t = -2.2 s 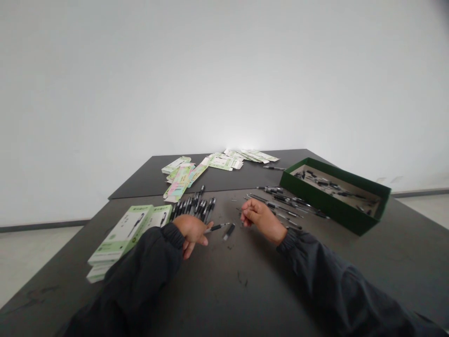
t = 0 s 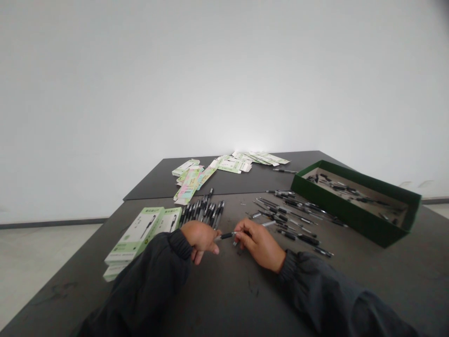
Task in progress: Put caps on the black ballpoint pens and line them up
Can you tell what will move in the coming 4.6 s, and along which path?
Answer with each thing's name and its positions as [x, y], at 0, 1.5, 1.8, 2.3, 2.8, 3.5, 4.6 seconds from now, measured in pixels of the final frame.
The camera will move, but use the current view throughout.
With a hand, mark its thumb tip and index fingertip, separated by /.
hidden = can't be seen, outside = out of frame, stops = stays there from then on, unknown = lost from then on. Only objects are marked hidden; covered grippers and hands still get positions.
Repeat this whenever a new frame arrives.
black ballpoint pen: [222, 237] [222, 236] [221, 237] [221, 238] [222, 238] [218, 231] [216, 228]
silver pen tip: [234, 234] [236, 232] [236, 232] [235, 234] [236, 233] [232, 225] [230, 223]
left hand: [217, 254]/[220, 240] [216, 255]/[216, 243] [215, 255]/[216, 246] [216, 256]/[214, 250] [216, 256]/[215, 250] [214, 248]/[210, 250] [212, 244]/[213, 234]
right hand: [237, 234]/[236, 236] [242, 237]/[234, 230] [241, 238]/[235, 231] [237, 238]/[237, 238] [237, 238]/[235, 240] [255, 218]/[252, 209] [286, 206]/[287, 211]

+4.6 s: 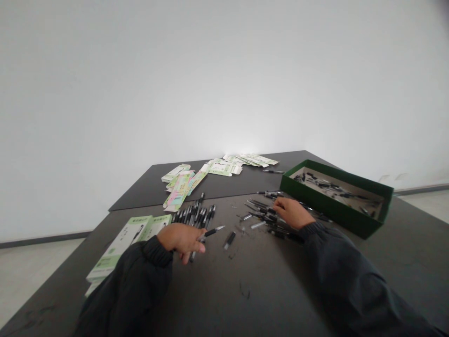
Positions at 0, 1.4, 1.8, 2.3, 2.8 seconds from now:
clear and black pen cap: hidden hidden [261, 200] [239, 225] [234, 231]
right hand: [274, 207]/[276, 211] [265, 209]/[265, 209] [264, 205]/[261, 200] [240, 228]/[236, 226] [236, 234]/[232, 233]

